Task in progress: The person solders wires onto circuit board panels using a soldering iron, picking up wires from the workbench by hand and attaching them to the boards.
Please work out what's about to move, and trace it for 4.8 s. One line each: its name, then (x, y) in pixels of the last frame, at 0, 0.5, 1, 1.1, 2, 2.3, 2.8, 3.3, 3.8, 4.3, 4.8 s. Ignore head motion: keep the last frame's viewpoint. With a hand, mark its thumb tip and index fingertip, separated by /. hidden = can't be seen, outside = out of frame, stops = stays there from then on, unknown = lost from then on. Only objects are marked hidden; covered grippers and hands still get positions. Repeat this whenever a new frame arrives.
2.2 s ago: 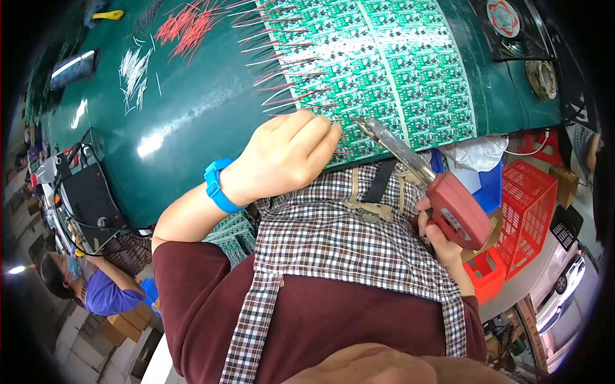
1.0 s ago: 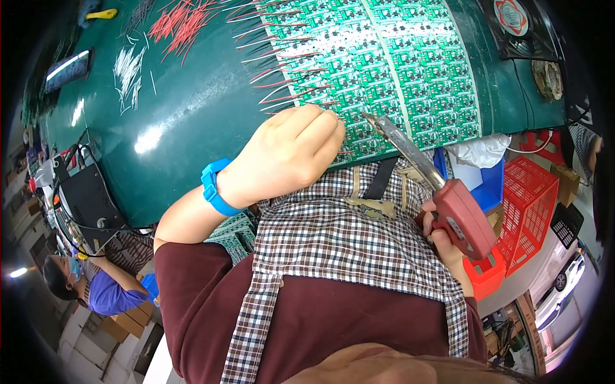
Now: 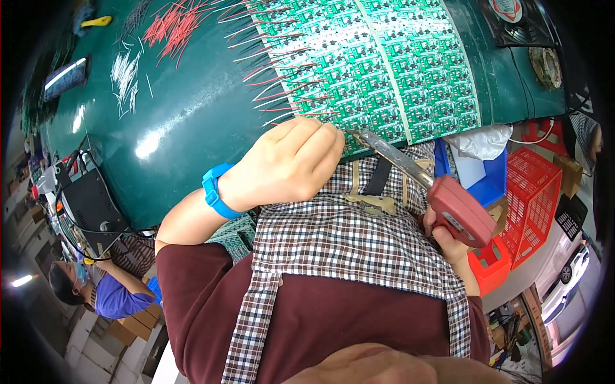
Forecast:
left hand: (321, 153)/(339, 134) (320, 152)/(336, 132) (319, 153)/(337, 132) (319, 155)/(337, 136) (321, 154)/(338, 135) (319, 154)/(336, 135) (320, 155)/(337, 135) (318, 156)/(338, 136) (318, 155)/(336, 135) (312, 144)/(329, 130) (313, 147)/(331, 133)
right hand: (436, 229)/(433, 202) (421, 233)/(431, 187) (432, 238)/(440, 186) (430, 238)/(437, 186) (432, 230)/(430, 199) (424, 235)/(430, 190) (424, 235)/(431, 194) (435, 236)/(438, 188) (431, 236)/(442, 184) (433, 235)/(436, 189) (433, 231)/(432, 201)

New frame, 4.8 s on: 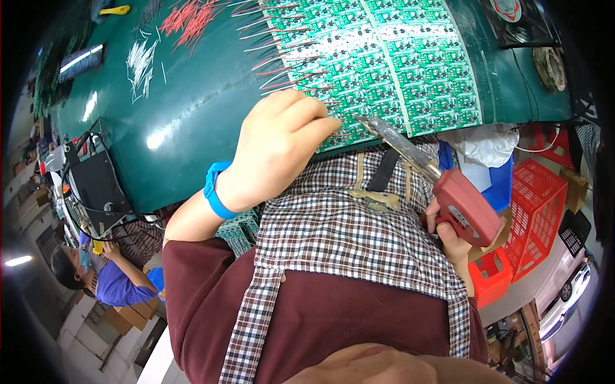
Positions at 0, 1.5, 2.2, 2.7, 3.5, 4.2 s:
red soldering gun: (451, 189) (450, 192) (450, 202) (447, 199) (497, 206) (573, 158)
left hand: (317, 136)/(335, 122) (322, 139)/(336, 122) (328, 156)/(345, 140) (325, 151)/(344, 139) (325, 152)/(346, 139) (310, 140)/(328, 129)
right hand: (434, 228)/(434, 199) (430, 232)/(440, 181) (434, 239)/(443, 189) (427, 239)/(437, 195) (473, 243)/(481, 190) (574, 172)/(575, 147)

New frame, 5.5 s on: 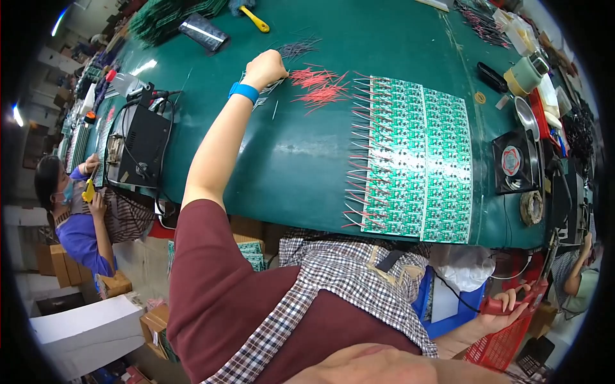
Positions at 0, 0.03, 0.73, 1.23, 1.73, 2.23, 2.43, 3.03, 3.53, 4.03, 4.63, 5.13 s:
red soldering gun: (531, 294) (531, 294) (530, 291) (531, 286) hidden hidden hidden (533, 308) (515, 268) (443, 233) (439, 212) (461, 216)
small bunch of white wires: hidden hidden hidden hidden (262, 68) (249, 57) (270, 87) (285, 107) (371, 177) (405, 236) (408, 247) (407, 259)
left hand: (284, 74)/(276, 72) (284, 74)/(276, 72) (253, 72)/(250, 64) (249, 68)/(252, 65) (257, 70)/(255, 67) (251, 57)/(254, 58) (269, 82)/(273, 81) (283, 110)/(287, 110) (371, 177)/(372, 180) (403, 239)/(404, 242) (409, 250)/(410, 250) (405, 261)/(409, 263)
right hand: (524, 304)/(531, 283) (524, 305)/(530, 284) (523, 302)/(527, 283) (527, 297)/(534, 276) (525, 296)/(531, 279) (528, 280)/(532, 263) (528, 273)/(531, 256) (519, 308)/(527, 286) (478, 272)/(507, 251) (437, 247)/(460, 220) (418, 250)/(442, 206) (429, 247)/(446, 220)

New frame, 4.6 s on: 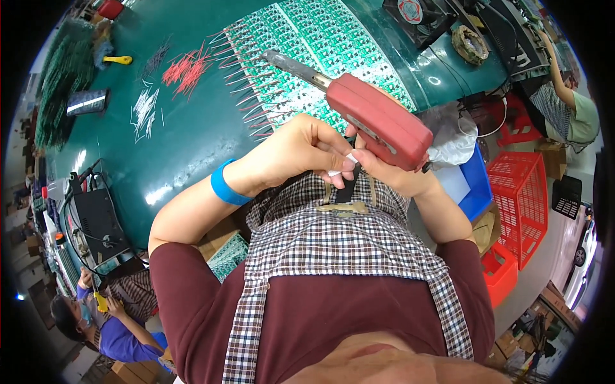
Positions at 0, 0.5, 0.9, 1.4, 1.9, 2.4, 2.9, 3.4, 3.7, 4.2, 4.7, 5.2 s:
red soldering gun: (357, 104) (388, 93) (380, 149) (423, 191) (416, 198) (412, 199) (421, 200) (417, 193) (413, 187) (406, 188) (412, 183) (403, 172)
small bunch of white wires: (346, 162) (352, 175) (319, 162) (305, 151) hidden hidden hidden hidden hidden hidden hidden hidden
left hand: (349, 164)/(353, 163) (350, 179)/(358, 178) (317, 165)/(323, 164) (289, 164)/(304, 146) (298, 174)/(311, 158) (300, 173)/(309, 156) (298, 175)/(307, 158) (296, 170)/(307, 152) (292, 161)/(304, 145) (294, 166)/(305, 148) (293, 167)/(303, 148) (285, 155)/(297, 136)
right hand: (359, 159)/(358, 95) (372, 148)/(372, 107) (384, 168)/(386, 130) (406, 225)/(412, 182) (404, 235)/(404, 193) (400, 236)/(403, 196) (404, 236)/(408, 196) (403, 229)/(404, 185) (401, 222)/(401, 182) (398, 222)/(400, 189) (401, 221)/(402, 176) (399, 202)/(395, 169)

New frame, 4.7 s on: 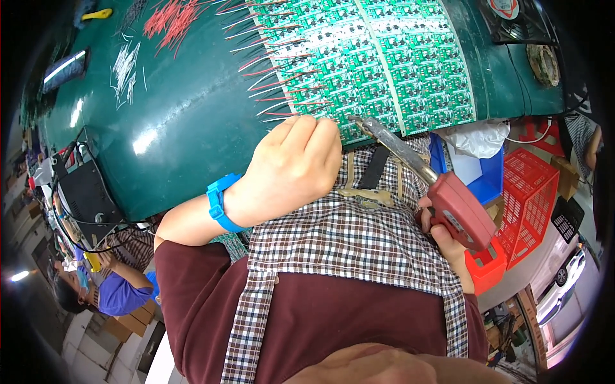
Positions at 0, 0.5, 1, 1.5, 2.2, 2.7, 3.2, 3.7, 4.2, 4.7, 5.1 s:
red soldering gun: (447, 192) (443, 180) (439, 179) (453, 178) (441, 169) (432, 169) (434, 173) (443, 171) (446, 174) (441, 173) (442, 179)
left hand: (316, 148)/(331, 128) (307, 132)/(327, 112) (306, 134)/(326, 113) (308, 134)/(326, 112) (300, 127)/(320, 98) (293, 125)/(314, 98) (292, 124)/(310, 100) (292, 124)/(309, 102) (305, 133)/(322, 109) (296, 130)/(313, 103) (298, 135)/(315, 110)
right hand: (426, 233)/(437, 176) (431, 217)/(432, 170) (416, 222)/(426, 175) (432, 218)/(439, 167) (425, 211)/(432, 155) (421, 205)/(418, 184) (413, 214)/(422, 164) (420, 214)/(431, 155) (425, 219)/(435, 159) (428, 213)/(427, 161) (428, 217)/(431, 165)

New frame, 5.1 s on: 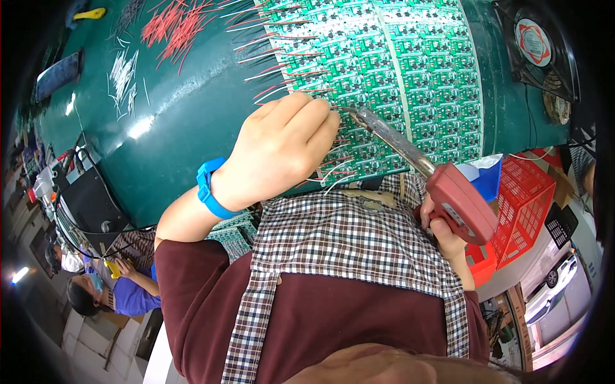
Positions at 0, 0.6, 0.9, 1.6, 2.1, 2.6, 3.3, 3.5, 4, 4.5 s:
red soldering gun: (447, 185) (450, 187) (450, 185) (448, 174) (446, 177) (453, 182) (450, 167) (448, 168) (452, 171) (459, 167)
left hand: (314, 139)/(332, 116) (312, 138)/(330, 115) (311, 136)/(329, 113) (303, 127)/(326, 103) (305, 129)/(323, 104) (306, 131)/(323, 108) (303, 114)/(316, 96) (307, 112)/(316, 96) (303, 113)/(318, 94) (307, 119)/(324, 98)
right hand: (432, 222)/(437, 171) (432, 223)/(437, 171) (431, 223)/(438, 167) (436, 212)/(431, 171) (432, 214)/(435, 170) (428, 221)/(436, 171) (431, 212)/(426, 173) (431, 206)/(425, 181) (435, 209)/(429, 180) (435, 216)/(436, 166)

